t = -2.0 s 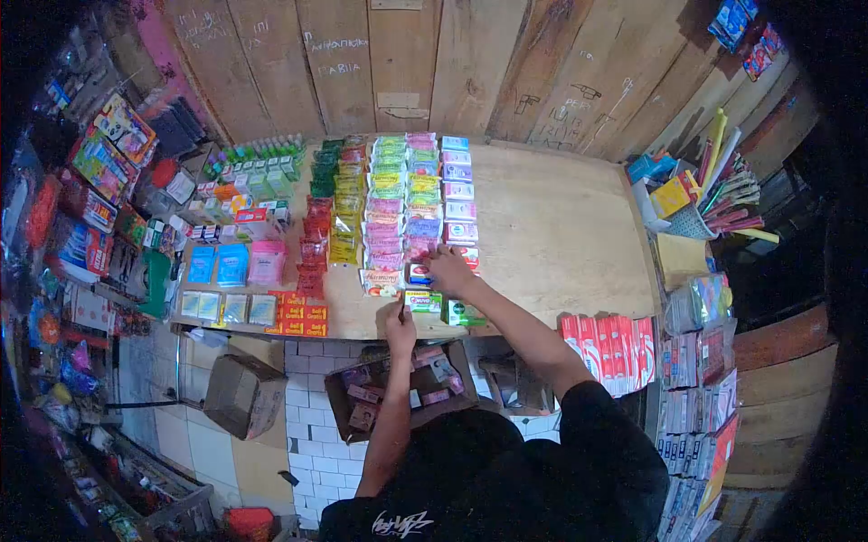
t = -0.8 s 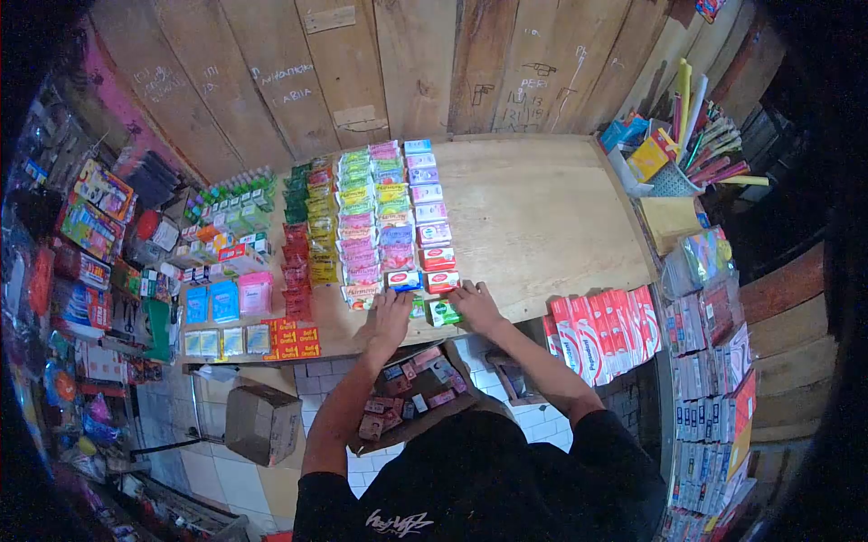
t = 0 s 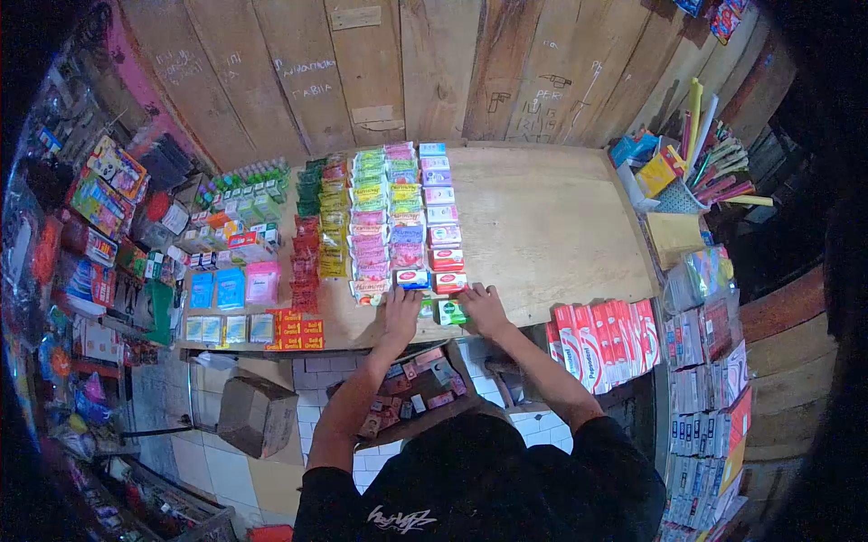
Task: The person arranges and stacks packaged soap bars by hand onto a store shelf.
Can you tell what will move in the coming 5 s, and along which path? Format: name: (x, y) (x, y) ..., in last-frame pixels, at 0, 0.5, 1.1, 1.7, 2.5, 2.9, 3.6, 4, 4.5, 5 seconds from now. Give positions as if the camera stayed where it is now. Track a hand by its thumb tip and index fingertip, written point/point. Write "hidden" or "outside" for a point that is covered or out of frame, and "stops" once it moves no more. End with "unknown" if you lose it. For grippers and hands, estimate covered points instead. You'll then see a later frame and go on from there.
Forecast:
left hand: (412, 306)/(417, 295) (414, 321)/(414, 292) (336, 420)/(323, 418) (342, 421)/(343, 419) (357, 418)/(345, 409) (375, 400)/(365, 393) (413, 405)/(407, 403) (394, 418)/(389, 416) (386, 419)/(385, 418) (374, 428)/(375, 424)
right hand: (465, 324)/(463, 298) (467, 331)/(469, 294) (442, 401)/(446, 391) (443, 425)/(442, 419) (444, 436)/(443, 427) (441, 438)/(438, 424) (437, 437)/(438, 425) (442, 438)/(441, 424) (432, 445)/(423, 425) (364, 394)/(372, 381)

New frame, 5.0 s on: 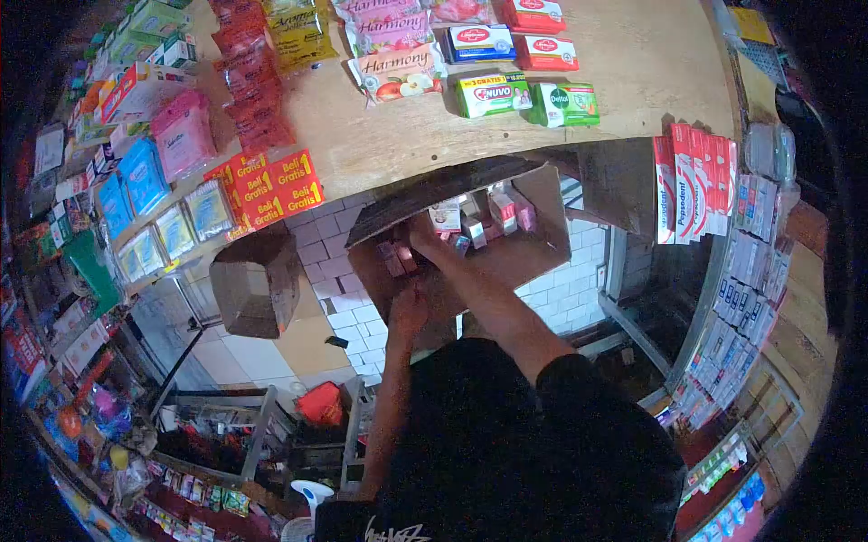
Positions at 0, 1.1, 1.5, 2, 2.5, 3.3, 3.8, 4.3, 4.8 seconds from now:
white and red soap box: hidden (443, 278) (427, 284) (421, 294) (421, 267) (425, 252) (457, 242) (546, 176) (555, 123)
white and red soap box: (446, 217) (446, 217) (446, 217) (446, 217) (442, 232) (436, 271) (479, 264) (579, 223) (596, 146)
white and red soap box: hidden (503, 211) (503, 211) (503, 211) (503, 211) (503, 202) (555, 255) (632, 49) outside
left hand: (422, 288)/(420, 279) (442, 278)/(444, 276) (425, 299)/(413, 282) (408, 299)/(408, 289) (428, 271)/(420, 258) (421, 265)/(419, 252) (459, 268)/(457, 253) (554, 216)/(555, 189) (566, 128)/(573, 126)
right hand: (387, 229)/(394, 207) (465, 261)/(464, 264) (476, 209)/(479, 199) (449, 221)/(457, 190) (445, 238)/(456, 210) (490, 206)/(490, 187) (563, 249)/(562, 216) (655, 60)/(642, 55) outside

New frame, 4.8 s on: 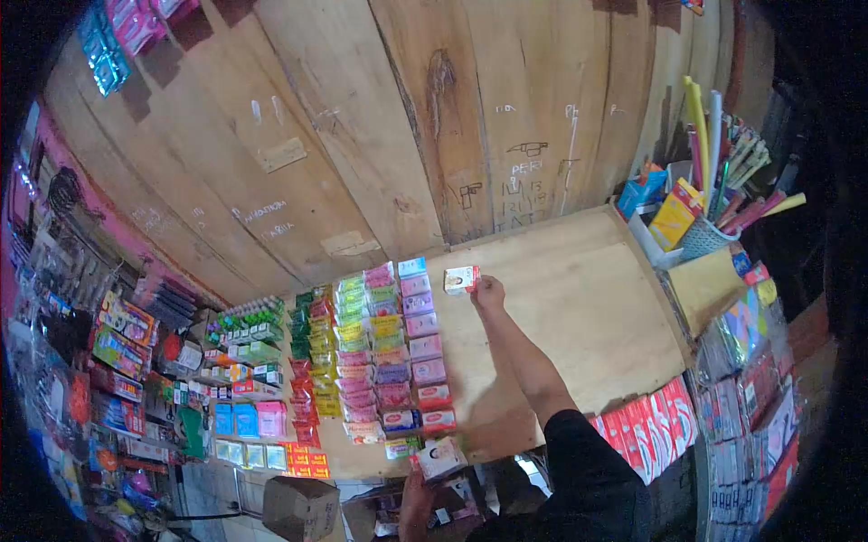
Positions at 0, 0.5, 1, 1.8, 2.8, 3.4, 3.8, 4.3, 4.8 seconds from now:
white and red soap box: (439, 458) (453, 432) (454, 438) (459, 326) (445, 256) stops
white and red soap box: (445, 472) (462, 442) (463, 445) (465, 336) (445, 265) hidden hidden hidden hidden
white and red soap box: (462, 279) (451, 264) stops
white soap box with face: hidden hidden hidden hidden hidden hidden (430, 502) (444, 496) (445, 490)
left hand: (414, 467)/(434, 463) (430, 434)/(445, 433) (438, 440)/(448, 435) (440, 325)/(436, 324) (401, 419)/(407, 414) (371, 498)/(378, 498) (393, 541)/(392, 537) outside outside
right hand: (479, 280)/(476, 278) (466, 266)/(470, 263) (456, 273)/(458, 247) (472, 335)/(461, 302) (452, 265)/(448, 244) (437, 487)/(439, 482) outside/(444, 540) (454, 500)/(462, 492) (448, 489)/(462, 484)

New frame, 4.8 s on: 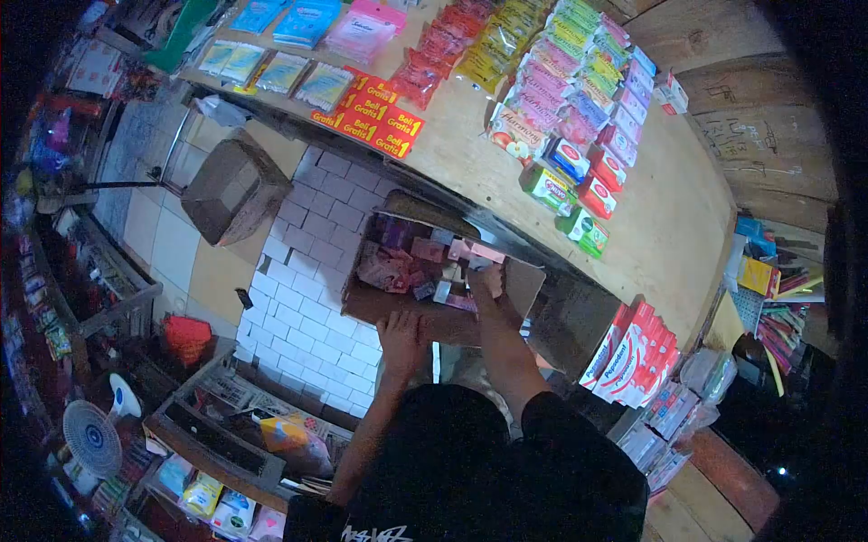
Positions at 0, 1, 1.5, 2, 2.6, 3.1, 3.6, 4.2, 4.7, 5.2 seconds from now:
white soap box with face: (479, 267) (356, 331) (370, 323) (444, 292) (429, 292) stops
white soap box with face: hidden hidden (470, 321) (519, 328) (470, 296) hidden hidden hidden hidden hidden
pink GIV soap box: hidden (469, 274) (469, 274) (469, 274) (469, 274) (464, 275) (487, 293) (545, 326) (657, 281) (667, 135)
white and red soap box: hidden hidden hidden hidden hidden hidden hidden (467, 317) (619, 270) (661, 122)
left hand: (423, 323)/(416, 316) (350, 334)/(361, 326) (371, 329)/(377, 318) (445, 302)/(433, 281) (424, 273)/(408, 263) (405, 259)/(392, 249) (391, 265)/(381, 257) (460, 311)/(462, 301) (623, 271)/(620, 261) (675, 122)/(664, 118)
right hand: (471, 266)/(489, 271) (379, 274)/(369, 250) (477, 320)/(484, 296) (519, 332)/(532, 316) (469, 303)/(476, 300) (461, 265)/(471, 265) (486, 303)/(500, 294) (561, 343)/(555, 327) (662, 300)/(658, 289) (669, 146)/(668, 144)

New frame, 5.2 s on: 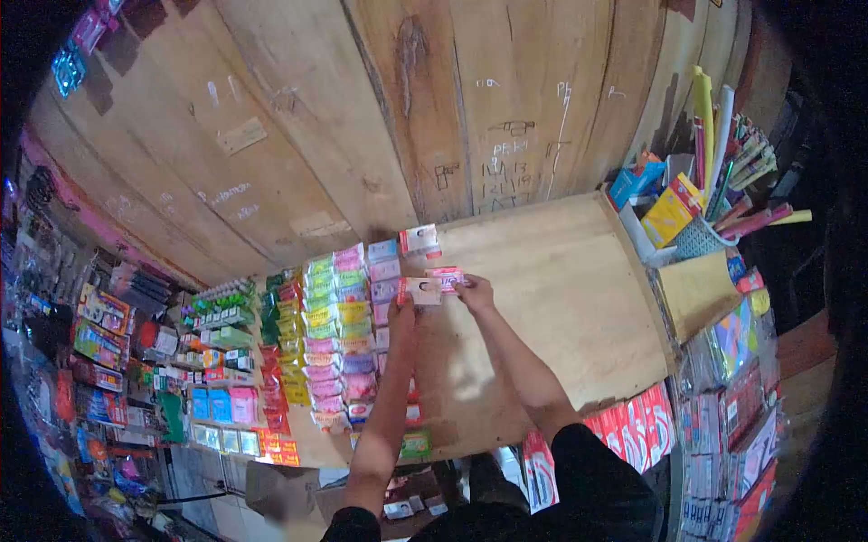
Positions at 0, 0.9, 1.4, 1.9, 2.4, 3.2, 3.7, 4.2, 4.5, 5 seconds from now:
pink GIV soap box: (446, 279) (434, 283) (429, 279) (428, 278) (427, 278) hidden hidden hidden hidden hidden
white and red soap box: (419, 291) (428, 270) stops
left hand: (409, 294)/(410, 292) (431, 279)/(413, 275) (418, 278)/(405, 281) (414, 280)/(412, 284) (413, 277)/(411, 279) (425, 429)/(428, 419) (360, 532)/(360, 527) (350, 523)/(352, 523) stops
right hand: (456, 285)/(458, 280) (446, 266)/(449, 277) (444, 265)/(442, 266) (444, 267)/(443, 267) (443, 266)/(440, 267) (442, 364)/(436, 366) (371, 490)/(374, 492) (421, 526)/(427, 518) (424, 517)/(428, 513) (425, 518)/(428, 512)

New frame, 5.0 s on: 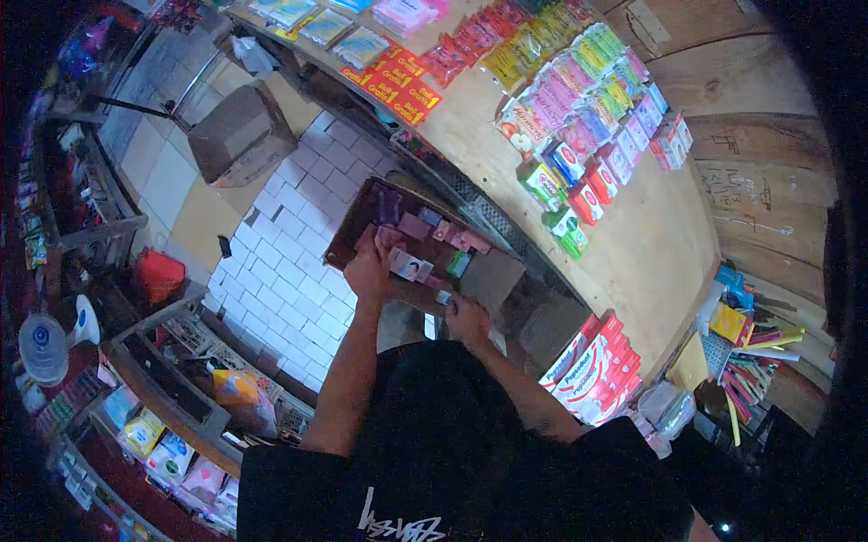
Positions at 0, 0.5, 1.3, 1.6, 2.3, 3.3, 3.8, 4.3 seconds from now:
white soap box with face: (406, 266) (406, 266) (472, 277) (495, 277) (616, 266) (677, 179) (676, 176) (684, 182)
white soap box with face: (442, 295) hidden hidden (428, 261) (523, 271) (663, 242) (662, 247) (712, 247)
left hand: (379, 241)/(371, 243) (376, 247)/(371, 259) (433, 274)/(423, 264) (426, 266)/(419, 252) (464, 247)/(486, 243) (619, 210)/(608, 200) (623, 211)/(611, 201) (672, 207)/(671, 198)
right hand: (449, 305)/(453, 299) (415, 269)/(415, 248) (474, 283)/(477, 286) (501, 281)/(486, 280) (596, 284)/(622, 254) (659, 183)/(678, 178) (657, 183)/(676, 176) (678, 247)/(683, 233)

